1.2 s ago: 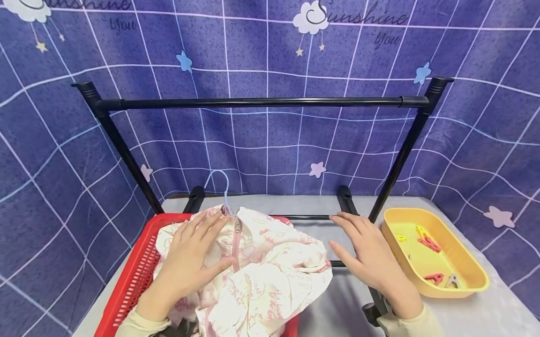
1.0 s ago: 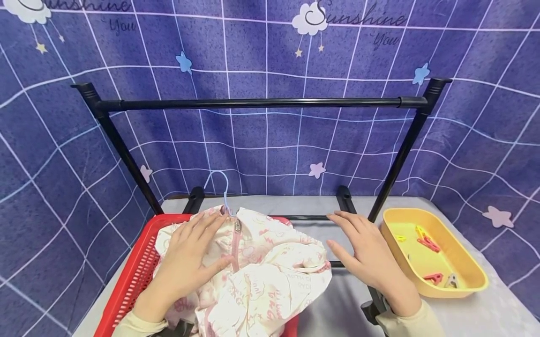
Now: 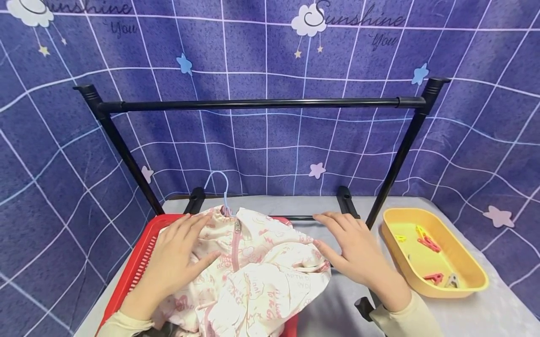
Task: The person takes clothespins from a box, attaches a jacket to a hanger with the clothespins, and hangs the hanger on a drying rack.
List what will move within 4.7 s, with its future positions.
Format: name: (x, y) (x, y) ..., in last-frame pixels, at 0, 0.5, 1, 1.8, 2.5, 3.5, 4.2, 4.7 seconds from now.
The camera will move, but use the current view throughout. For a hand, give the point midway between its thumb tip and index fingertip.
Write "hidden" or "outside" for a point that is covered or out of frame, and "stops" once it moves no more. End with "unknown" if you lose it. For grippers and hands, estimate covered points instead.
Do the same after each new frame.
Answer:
left hand: (210, 233) (203, 232) (197, 232) (196, 231) (198, 233) stops
right hand: (309, 229) (301, 230) (296, 233) (285, 235) stops

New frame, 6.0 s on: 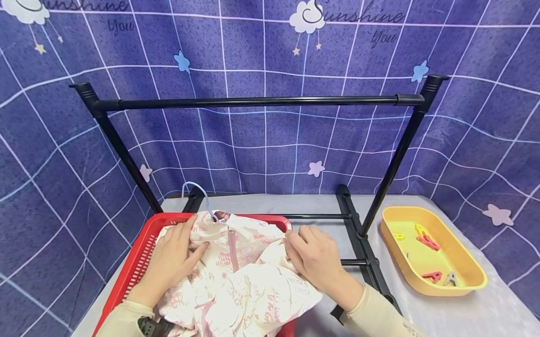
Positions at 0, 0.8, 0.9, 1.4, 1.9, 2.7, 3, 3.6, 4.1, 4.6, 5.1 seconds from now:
white and pink printed jacket on a blue hanger: (240, 273) (240, 274) (240, 274) (242, 273) (243, 273) (243, 273) (245, 272) (246, 271) (247, 270) stops
left hand: (195, 230) (191, 228) (191, 228) (188, 229) (186, 234) (182, 235) (182, 232) (183, 231) (184, 228) (182, 228) (180, 226)
right hand: (283, 238) (286, 236) (286, 236) (289, 233) (291, 231) (298, 228) (301, 226) (307, 223) (311, 222) (314, 219) (317, 216)

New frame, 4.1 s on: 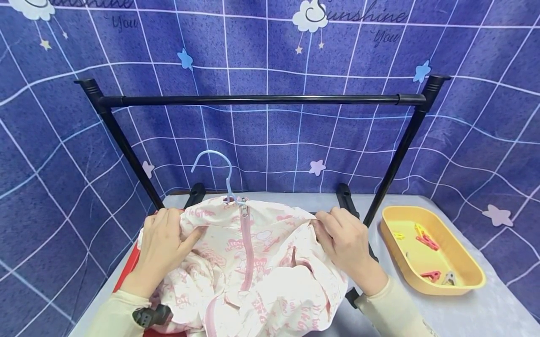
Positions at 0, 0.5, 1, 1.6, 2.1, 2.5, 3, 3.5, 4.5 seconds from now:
white and pink printed jacket on a blue hanger: (248, 265) (249, 263) (250, 262) (249, 261) (251, 261) (252, 261) (253, 260) (253, 259) (253, 254)
left hand: (186, 224) (184, 223) (182, 222) (181, 218) (180, 218) (181, 217) (184, 211) (184, 211) (184, 206)
right hand: (311, 219) (314, 216) (317, 213) (319, 213) (324, 213) (327, 212) (330, 210) (330, 209) (328, 201)

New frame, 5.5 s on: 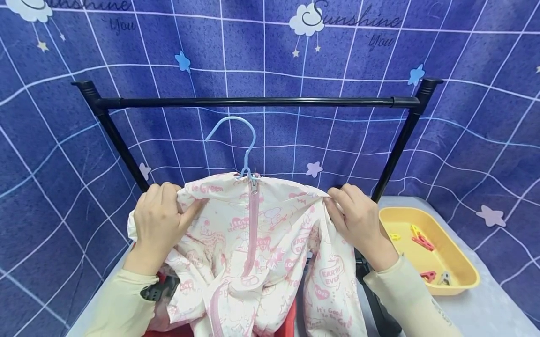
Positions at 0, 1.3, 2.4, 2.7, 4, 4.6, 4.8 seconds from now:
right hand: (322, 196) (322, 198) (333, 193) (338, 192) (357, 189) (366, 189) (371, 190)

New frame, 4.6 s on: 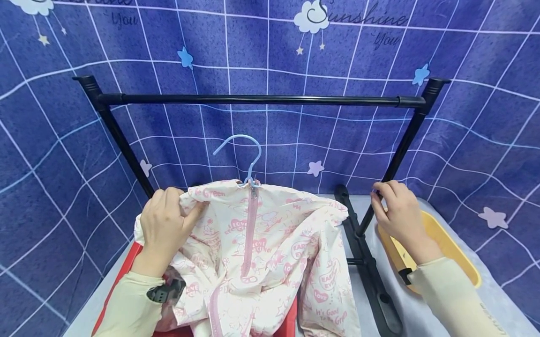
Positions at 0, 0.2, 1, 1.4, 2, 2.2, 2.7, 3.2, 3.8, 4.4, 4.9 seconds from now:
right hand: (369, 190) (374, 190) (387, 190) (392, 191) (397, 193) (399, 195) (403, 199) (407, 201) (407, 205) (409, 207) (408, 210)

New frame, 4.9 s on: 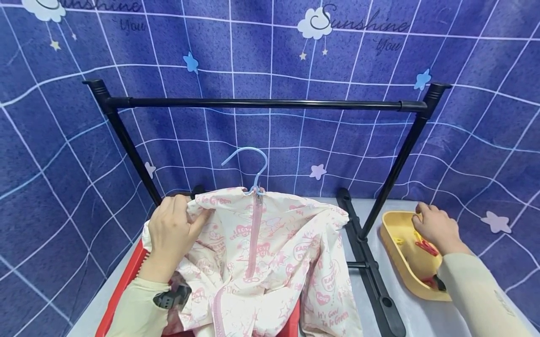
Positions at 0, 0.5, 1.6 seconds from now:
right hand: (410, 214) (410, 217) (413, 229)

